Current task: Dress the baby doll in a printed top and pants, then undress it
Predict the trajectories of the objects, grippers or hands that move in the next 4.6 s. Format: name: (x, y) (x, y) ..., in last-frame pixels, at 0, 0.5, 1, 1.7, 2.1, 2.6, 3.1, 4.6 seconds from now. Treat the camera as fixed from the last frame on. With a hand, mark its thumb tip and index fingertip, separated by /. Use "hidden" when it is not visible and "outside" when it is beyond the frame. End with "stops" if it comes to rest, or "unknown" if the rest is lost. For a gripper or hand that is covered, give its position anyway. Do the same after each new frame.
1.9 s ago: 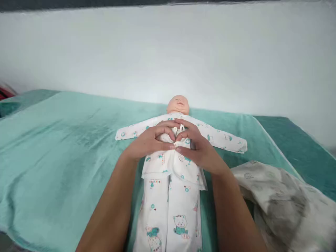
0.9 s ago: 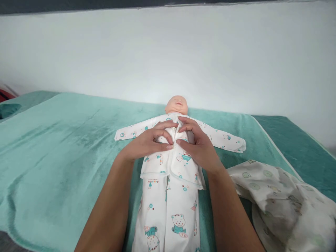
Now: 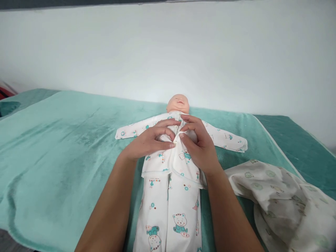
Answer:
white baby top with teal print: (174, 154) (174, 154) (174, 154) (173, 155) (173, 154) (190, 150) (207, 147) (208, 149)
left hand: (177, 146)/(173, 144) (178, 146)/(173, 143) (174, 144)/(171, 142) (174, 143)/(171, 143) (174, 137)/(177, 139) (168, 126)/(163, 129) unknown
right hand: (182, 134)/(181, 133) (181, 134)/(180, 133) (178, 141)/(180, 138) (175, 146)/(178, 140) (177, 142)/(179, 138) (204, 122)/(202, 122) (217, 130)/(219, 125) (212, 126)/(206, 119)

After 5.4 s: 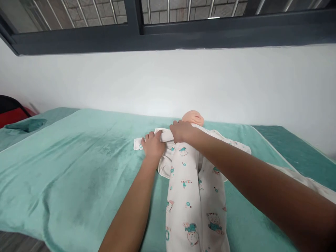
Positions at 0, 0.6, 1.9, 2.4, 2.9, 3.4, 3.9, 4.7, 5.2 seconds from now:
baby doll: (191, 137) (194, 137) (190, 138) (192, 137) (186, 137) (179, 136) (171, 133) (178, 138) (179, 135)
white baby top with teal print: (166, 160) (167, 161) (163, 160) (224, 156) (224, 160) (222, 159) (213, 158) (216, 159) (229, 159)
white baby pants with teal print: (196, 190) (196, 190) (196, 190) (196, 190) (196, 190) (196, 190) (196, 190) (196, 190) (185, 184)
left hand: (161, 141)/(161, 131) (159, 142)/(160, 135) (153, 140)/(151, 136) (167, 139)/(171, 130) (214, 144)/(211, 142) (207, 141)/(207, 138) (194, 131)/(199, 128) (190, 131)/(192, 129) (172, 132)/(171, 130)
right hand: (176, 140)/(171, 132) (172, 136)/(170, 135) (192, 130)/(185, 127) (213, 144)/(210, 133) (220, 142)/(219, 134) (224, 143)/(218, 137) (229, 143)/(225, 138) (223, 144)/(217, 133) (203, 143)/(202, 132)

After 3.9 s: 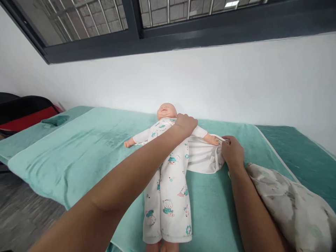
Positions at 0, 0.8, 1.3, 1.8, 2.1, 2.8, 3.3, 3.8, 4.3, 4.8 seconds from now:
baby doll: (168, 130) (174, 135) stops
white baby top with teal print: (203, 155) (204, 156) (209, 159) stops
white baby pants with teal print: (168, 185) (168, 185) (163, 174) (160, 176) (160, 178) (163, 193) (167, 195) (167, 190) (166, 201) (166, 205)
left hand: (187, 130)/(193, 127) (181, 129)/(183, 127) (164, 129)/(165, 128) (165, 131)/(164, 135) (160, 128)/(156, 139) (154, 139)/(152, 151) (159, 157)/(156, 154) (157, 151)/(155, 148) (161, 167)/(155, 168) (159, 176)/(155, 168)
right hand: (223, 142)/(220, 138) (216, 143)/(212, 132) (194, 141)/(195, 131) (179, 132)/(183, 131) (181, 134)/(187, 140) (199, 133)/(201, 145) (188, 166)/(193, 158) (188, 156)/(192, 158) (181, 177)/(191, 178) (183, 185)/(187, 180)

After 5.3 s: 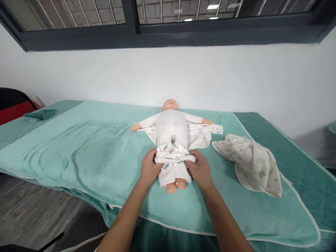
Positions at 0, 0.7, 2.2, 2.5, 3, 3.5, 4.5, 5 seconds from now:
baby doll: (172, 125) (172, 125) (172, 125) (172, 125) (172, 125) (171, 124) (170, 123) (166, 118)
white baby pants with teal print: (173, 162) (177, 160) (165, 143) (167, 141) (164, 155) (161, 116) (155, 179) (155, 179)
left hand: (163, 158)/(160, 156) (172, 180)/(170, 157) (137, 164)/(144, 140) (128, 133)/(122, 128) (96, 128)/(89, 129) unknown
right hand: (186, 159)/(187, 157) (178, 179)/(184, 165) (170, 141)/(191, 128) (158, 123)/(173, 116) unknown

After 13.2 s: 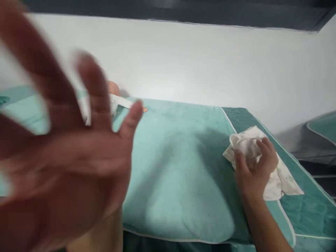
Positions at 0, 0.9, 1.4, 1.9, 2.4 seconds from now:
cream garment with pale print: (261, 162) (277, 167) (275, 160) (192, 143) (191, 141)

